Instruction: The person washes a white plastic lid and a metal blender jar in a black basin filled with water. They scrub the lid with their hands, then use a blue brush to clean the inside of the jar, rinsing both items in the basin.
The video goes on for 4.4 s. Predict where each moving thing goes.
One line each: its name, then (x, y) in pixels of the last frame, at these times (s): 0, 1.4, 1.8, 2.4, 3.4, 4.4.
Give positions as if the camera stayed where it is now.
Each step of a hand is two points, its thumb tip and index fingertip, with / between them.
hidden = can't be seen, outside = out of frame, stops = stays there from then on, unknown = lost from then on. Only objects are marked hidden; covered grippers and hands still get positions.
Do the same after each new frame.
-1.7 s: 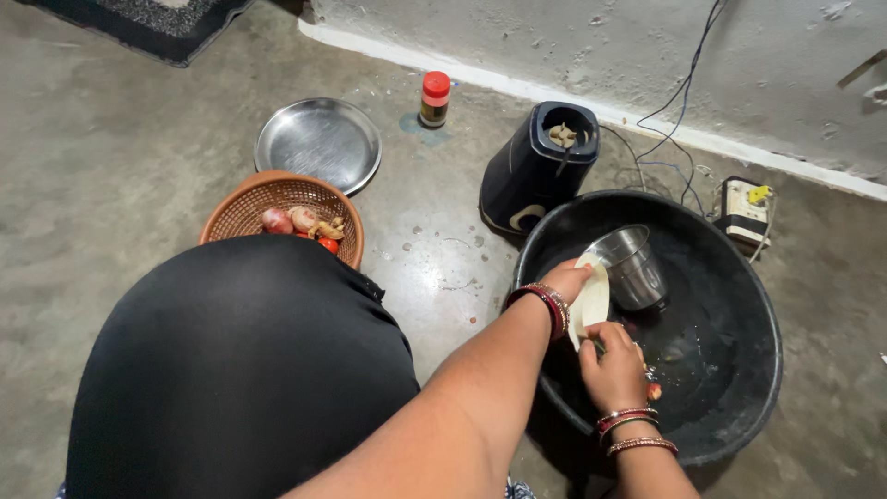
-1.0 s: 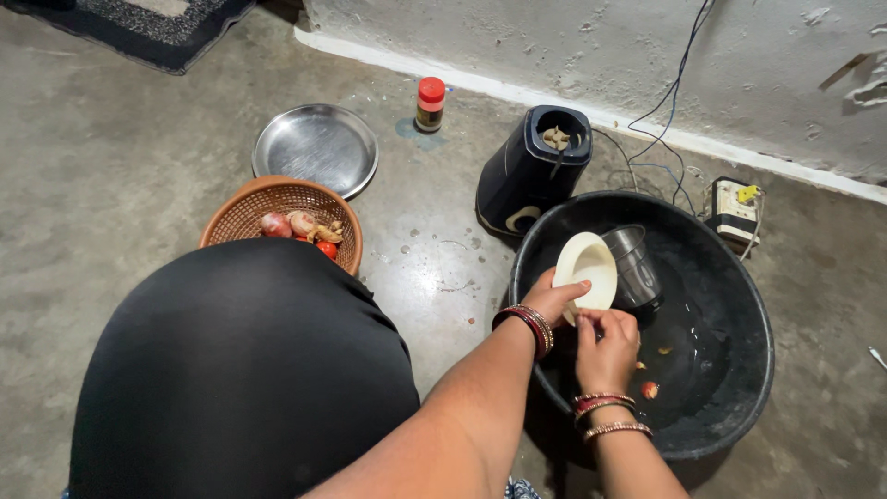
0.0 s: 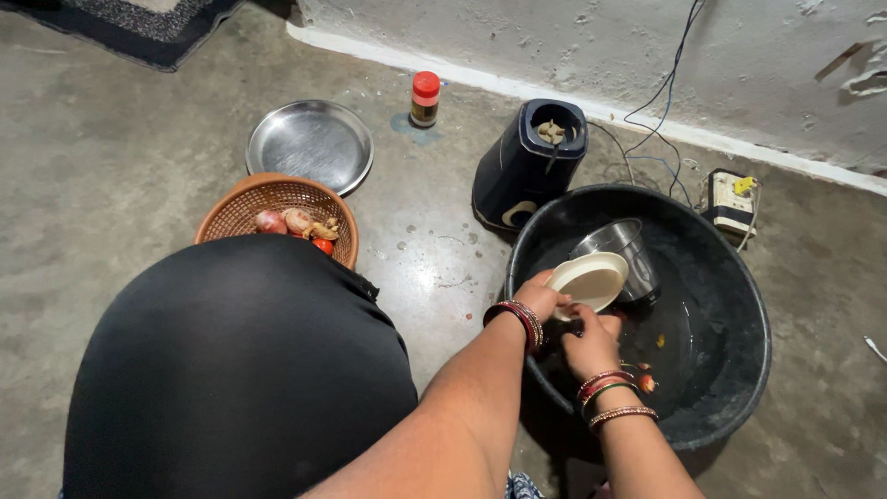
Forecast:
white plastic lid: (588, 284) (608, 270) (615, 269) (633, 282) (583, 297) (608, 311)
left hand: (568, 297)/(564, 272) (606, 275)/(598, 264) (614, 274)/(605, 261) (593, 258)/(571, 273) (574, 281)/(579, 267) (618, 309)/(628, 298)
right hand: (567, 336)/(572, 307) (583, 305)/(587, 294) (582, 304)/(588, 298) (685, 302)/(661, 277) (608, 335)/(593, 329) (633, 287)/(633, 268)

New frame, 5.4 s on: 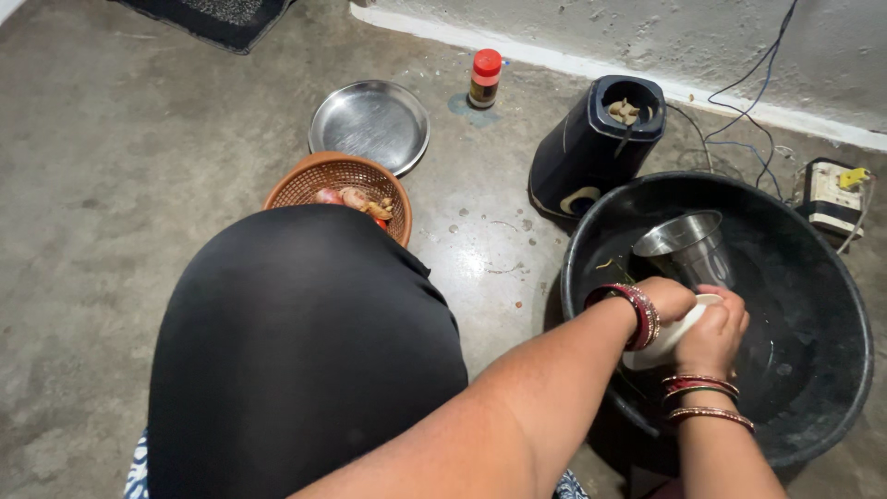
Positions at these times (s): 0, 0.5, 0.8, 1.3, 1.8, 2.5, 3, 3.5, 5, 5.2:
white plastic lid: (674, 331) (673, 314) (654, 306) (639, 313) (688, 302) (623, 303) (642, 325) (650, 322) (656, 307) (674, 305)
left hand: (688, 307)/(692, 312) (671, 296)/(675, 302) (647, 290)/(649, 294) (646, 295)/(645, 296) (645, 243)/(643, 279) (621, 273)/(624, 263) (637, 291)/(647, 285) (636, 272)/(629, 284) (625, 295)/(625, 275) (663, 295)/(647, 271)
right hand: (717, 303)/(704, 291) (715, 310)/(701, 303) (703, 379)/(682, 377) (690, 289)/(668, 299) (746, 311)/(712, 293) (689, 369)/(675, 365) (687, 285)/(670, 285) (690, 306)/(682, 303) (709, 315)/(697, 306) (723, 315)/(709, 310)

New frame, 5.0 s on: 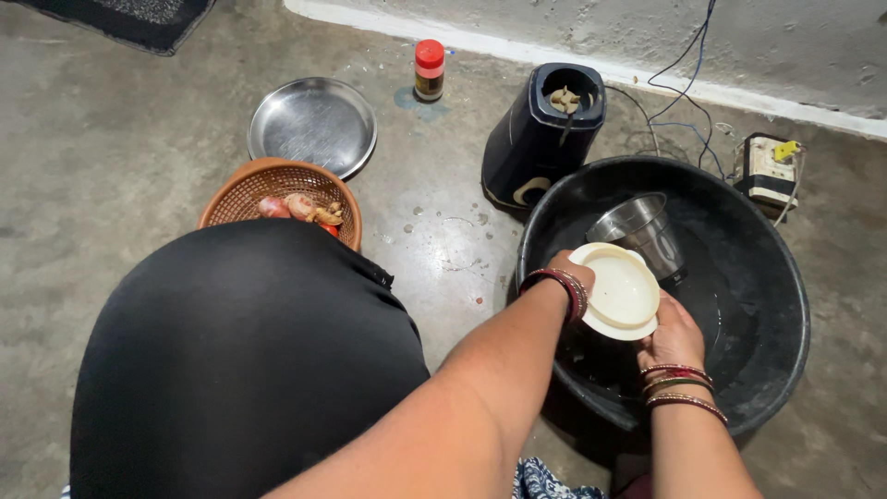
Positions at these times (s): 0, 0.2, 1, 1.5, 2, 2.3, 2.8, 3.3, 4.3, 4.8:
white plastic lid: (614, 291) (630, 287) (617, 286) (631, 276) (627, 280) (618, 274) (625, 299) (607, 298) (591, 283) (581, 294)
left hand: (584, 282)/(583, 262) (619, 279)/(603, 257) (585, 284)/(563, 265) (615, 288)/(579, 254) (620, 293)/(582, 255) (600, 295)/(588, 257) (625, 291)/(597, 269) (597, 283)/(584, 284) (580, 287)/(553, 279) (575, 297)/(559, 283)
right hand: (663, 294)/(652, 287) (676, 293)/(663, 289) (670, 288)/(650, 288) (674, 297)/(662, 296) (665, 303)/(636, 306) (636, 305)/(639, 302) (650, 306)/(641, 329) (646, 324)/(631, 319) (661, 351)/(662, 341) (623, 302)/(603, 309)

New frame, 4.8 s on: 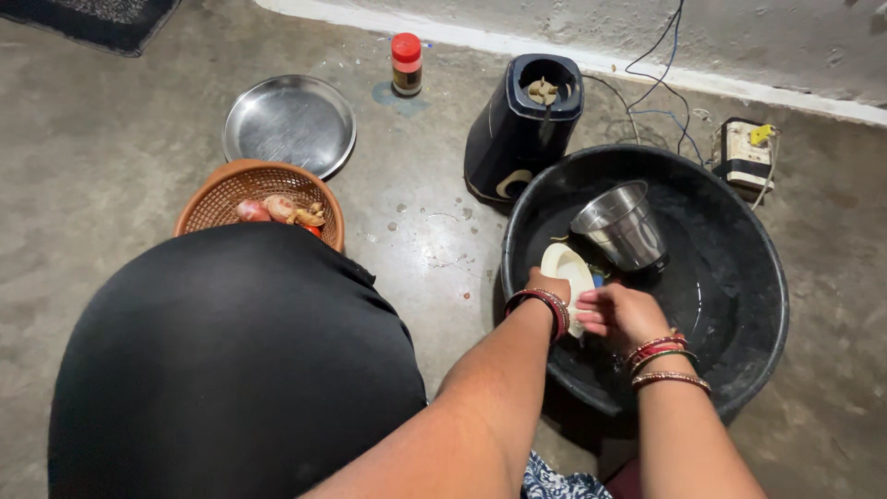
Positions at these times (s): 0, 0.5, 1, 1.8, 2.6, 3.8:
white plastic lid: (567, 286) (579, 286) (585, 301) (595, 314) (602, 303) (608, 289)
left hand: (561, 288)/(545, 275) (586, 284)/(539, 273) (570, 297)/(545, 272) (569, 305)/(557, 267) (580, 291)/(563, 261) (595, 291)/(582, 277)
right hand: (608, 291)/(588, 300) (612, 307)/(600, 313) (626, 305)/(609, 314) (634, 313)/(618, 320) (631, 312)/(615, 309) (646, 301)/(631, 298)

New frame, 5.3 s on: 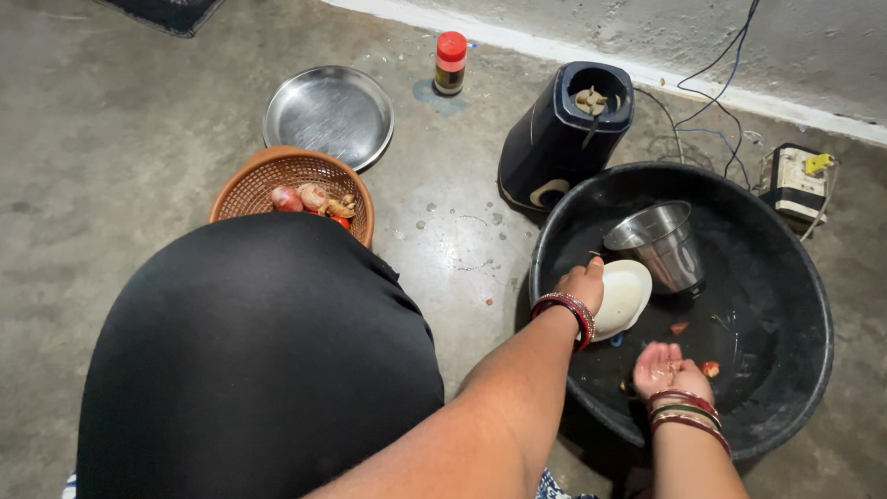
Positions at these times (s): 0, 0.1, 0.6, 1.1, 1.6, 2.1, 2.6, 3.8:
white plastic lid: (615, 299) (618, 302) (640, 290) (662, 283) (675, 283) (677, 284) (657, 308) (671, 272)
left hand: (595, 255)/(587, 271) (597, 257)/(589, 273) (620, 249)/(616, 267) (621, 246)/(625, 252) (630, 245)/(635, 261) (670, 241)/(654, 268) (639, 248)/(616, 268) (638, 270)/(606, 260)
right hand: (680, 346)/(669, 339) (675, 315)/(660, 313) (691, 293)/(671, 294) (705, 286)/(688, 284) (716, 272)/(711, 268) (712, 272)/(713, 263) (701, 284)/(696, 293) (723, 267)/(718, 264)

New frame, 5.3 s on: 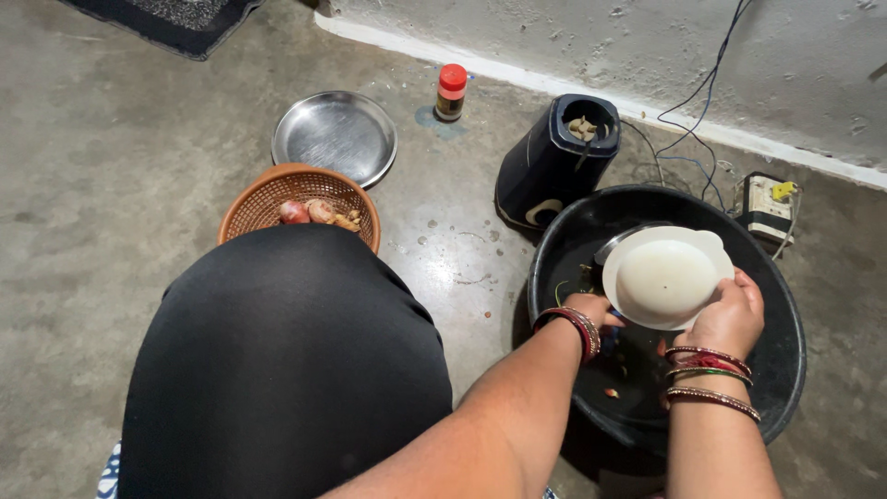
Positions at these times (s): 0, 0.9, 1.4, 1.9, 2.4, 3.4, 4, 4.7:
white plastic lid: (667, 279) (658, 281) (641, 281) (649, 289) (649, 280) (647, 301) (665, 300) (663, 299)
left hand: (616, 300)/(625, 300) (612, 302)/(617, 298) (602, 297)/(600, 292) (602, 248)/(619, 284) (594, 249)/(615, 280) (605, 255)/(595, 268) (648, 286)/(617, 269) (647, 299)/(606, 270)
right hand: (724, 281)/(730, 265) (702, 291)/(707, 276) (653, 325)/(660, 294) (674, 318)/(677, 299) (682, 303)/(674, 293) (707, 278)/(667, 283) (695, 291)/(700, 321) (696, 288)/(690, 305)

